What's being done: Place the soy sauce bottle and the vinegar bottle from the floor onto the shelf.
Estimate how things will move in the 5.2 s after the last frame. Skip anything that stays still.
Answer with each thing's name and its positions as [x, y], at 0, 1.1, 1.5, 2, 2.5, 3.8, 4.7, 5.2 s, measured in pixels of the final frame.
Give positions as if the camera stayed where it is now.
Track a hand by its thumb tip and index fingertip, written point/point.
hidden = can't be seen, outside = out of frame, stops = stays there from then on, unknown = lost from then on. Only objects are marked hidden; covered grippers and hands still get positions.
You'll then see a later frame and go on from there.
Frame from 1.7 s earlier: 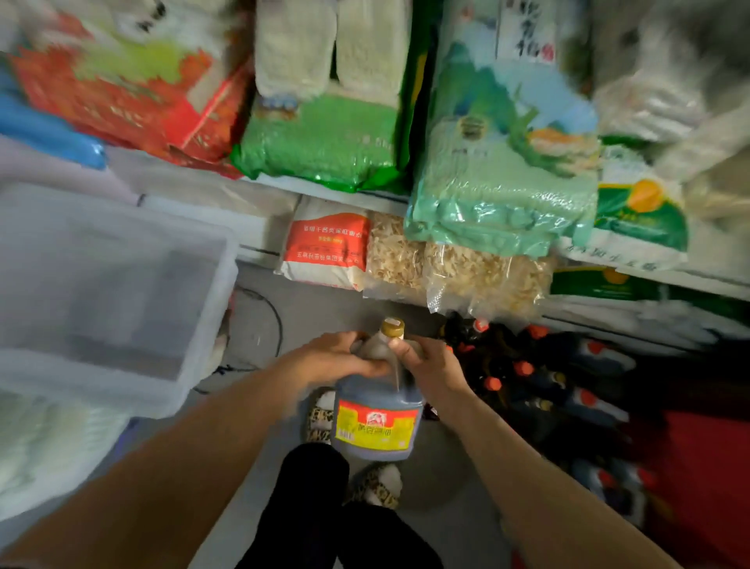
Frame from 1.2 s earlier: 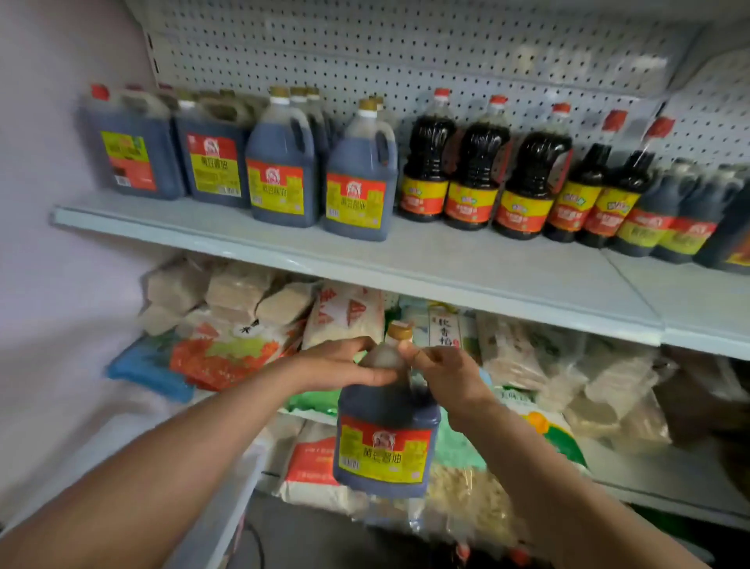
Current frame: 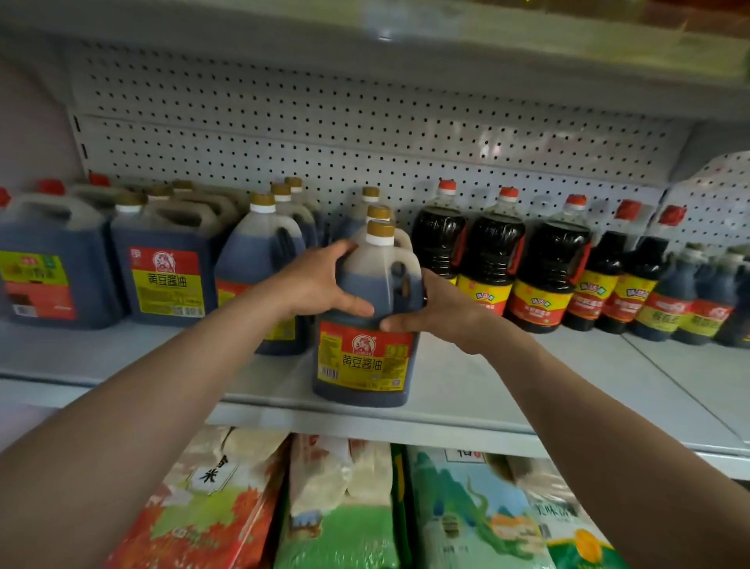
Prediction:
gold-capped soy sauce jug: [368, 323] [364, 313] [351, 291] [353, 286] [355, 290] [354, 290] [359, 319] [359, 319]
left hand: [374, 314]/[360, 249] [361, 333]/[363, 205] [345, 308]/[347, 192] [347, 305]/[346, 191] [346, 310]/[348, 211] [374, 300]/[351, 219] [478, 417]/[440, 352] outside
right hand: [382, 330]/[386, 284] [381, 336]/[395, 241] [364, 310]/[380, 226] [398, 254]/[409, 224] [409, 223]/[390, 235] [396, 232]/[373, 248] [548, 432]/[552, 376] outside

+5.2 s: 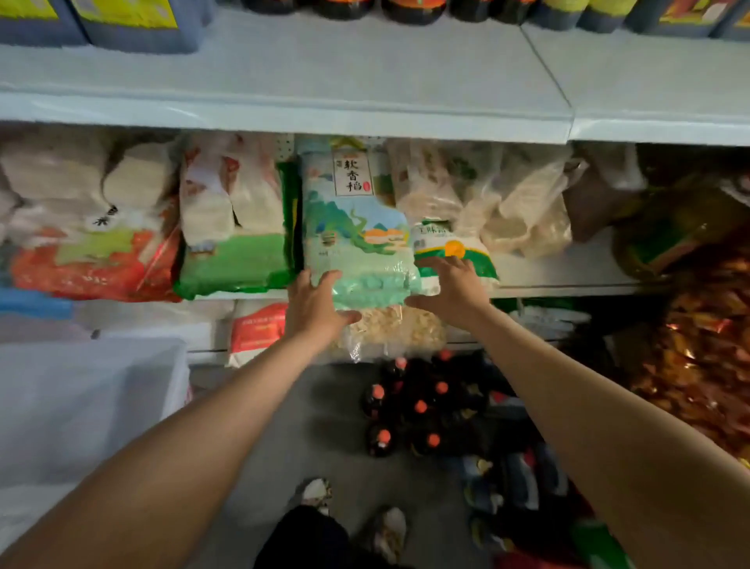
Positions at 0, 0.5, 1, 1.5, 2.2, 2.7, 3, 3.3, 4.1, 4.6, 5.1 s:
large red-capped soy sauce bottle: [380, 439] [380, 439] [380, 439] [383, 436] [376, 435] [370, 444] [381, 451] [403, 409] outside outside outside
left hand: [360, 315]/[337, 274] [375, 408]/[364, 386] [379, 446]/[382, 422] [384, 452]/[385, 418] [381, 448]/[373, 421] [375, 429]/[360, 430] [374, 427]/[365, 440] [390, 385]/[391, 382] outside outside outside
right hand: [405, 300]/[419, 265] [406, 404]/[416, 401] [393, 437]/[397, 441] [392, 445]/[397, 440] [378, 452]/[374, 450] [375, 439]/[374, 455] [383, 431]/[389, 448] [399, 373]/[402, 400] outside outside outside

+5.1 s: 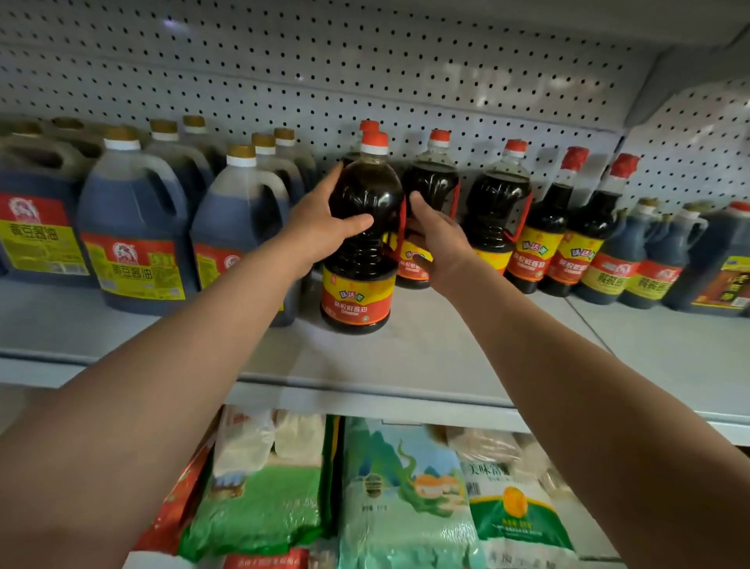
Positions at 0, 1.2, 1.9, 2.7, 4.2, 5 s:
large red-capped soy sauce bottle: outside outside outside outside [457, 260] [445, 330]
left hand: [368, 221]/[339, 165] outside outside outside [498, 232]/[468, 164] [505, 400]/[462, 353]
right hand: [405, 194]/[401, 214] outside outside outside [496, 210]/[478, 223] [563, 386]/[573, 362]

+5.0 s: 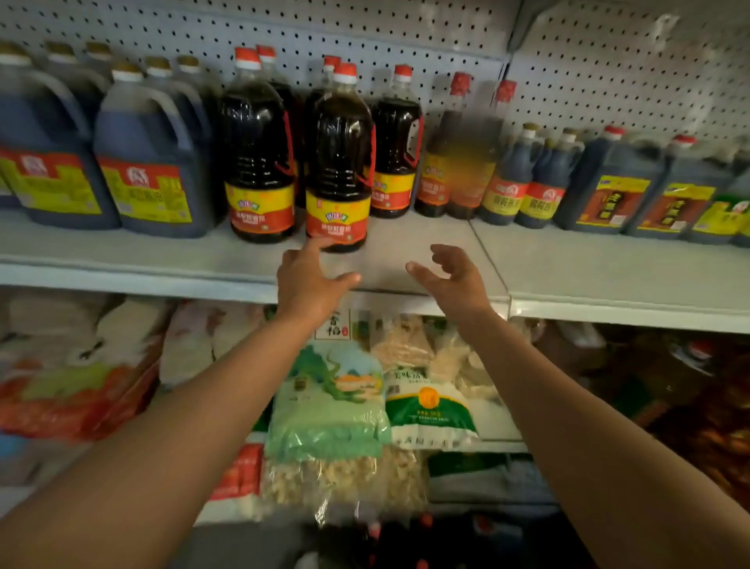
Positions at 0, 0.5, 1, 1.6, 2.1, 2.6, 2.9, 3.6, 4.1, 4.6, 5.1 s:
large red-capped soy sauce bottle: [367, 542] [367, 542] [367, 542] [369, 541] outside [363, 560] [376, 450] [416, 204] [426, 187] [425, 183] [415, 177]
left hand: [360, 276]/[332, 243] [375, 456]/[358, 428] [354, 543]/[348, 533] [374, 541]/[375, 521] [365, 556]/[362, 543] [363, 521]/[366, 500] [359, 464]/[374, 384] [435, 192]/[420, 112] [447, 168]/[412, 106] [361, 218]/[307, 186] [354, 233]/[304, 198]
right hand: [408, 264]/[429, 252] [422, 472]/[444, 458] [377, 564]/[389, 567] [369, 544]/[365, 556] [354, 566]/outside [373, 526]/[372, 560] [391, 404]/[398, 436] [460, 124]/[443, 155] [468, 125]/[441, 138] [405, 245]/[438, 210] [398, 242]/[430, 217]

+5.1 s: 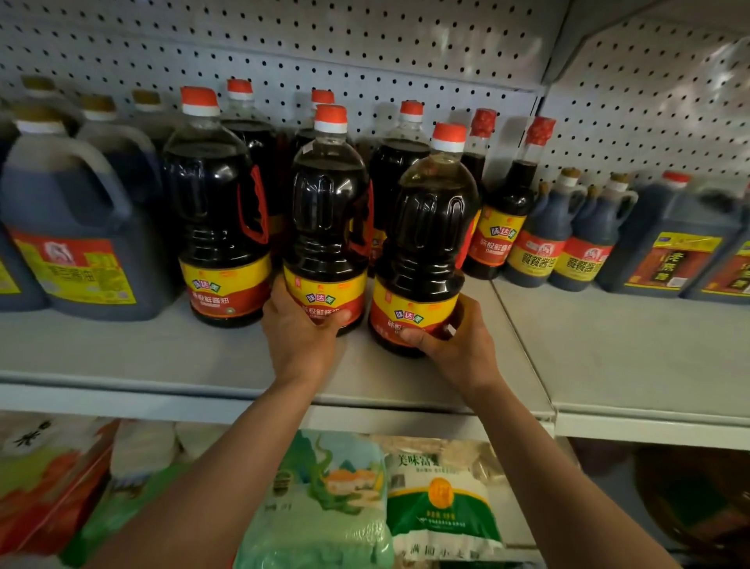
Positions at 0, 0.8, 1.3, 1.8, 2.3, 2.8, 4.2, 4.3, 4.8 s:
large red-capped soy sauce bottle: [427, 244] [410, 224] [409, 217] stops
left hand: [346, 314]/[283, 270] [344, 291]/[282, 255] [230, 286]/[168, 250] [244, 277]/[190, 232] [241, 273]/[189, 235] [311, 366]/[284, 320] outside outside outside
right hand: [403, 332]/[445, 293] [390, 299]/[425, 265] [264, 293]/[285, 276] [256, 264]/[261, 247] [261, 277]/[274, 268] [367, 383]/[397, 339] outside outside outside

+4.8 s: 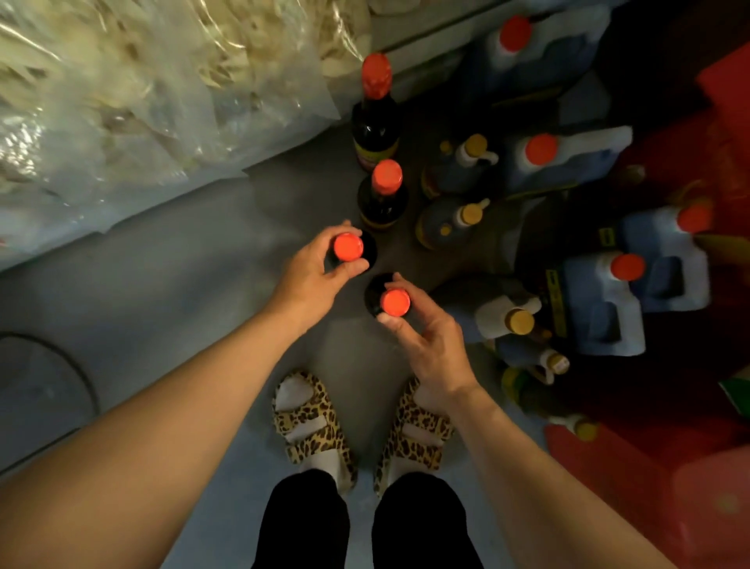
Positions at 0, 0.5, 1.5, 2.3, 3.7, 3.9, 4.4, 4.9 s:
slim red-capped glass sauce bottle: [352, 249] [221, 380] hidden hidden hidden hidden hidden hidden
slim red-capped glass sauce bottle: [390, 298] [460, 411] hidden hidden hidden hidden hidden hidden
left hand: [362, 267]/[361, 237] [193, 214]/[244, 223] unknown
right hand: [380, 315]/[390, 281] [520, 272]/[496, 261] unknown

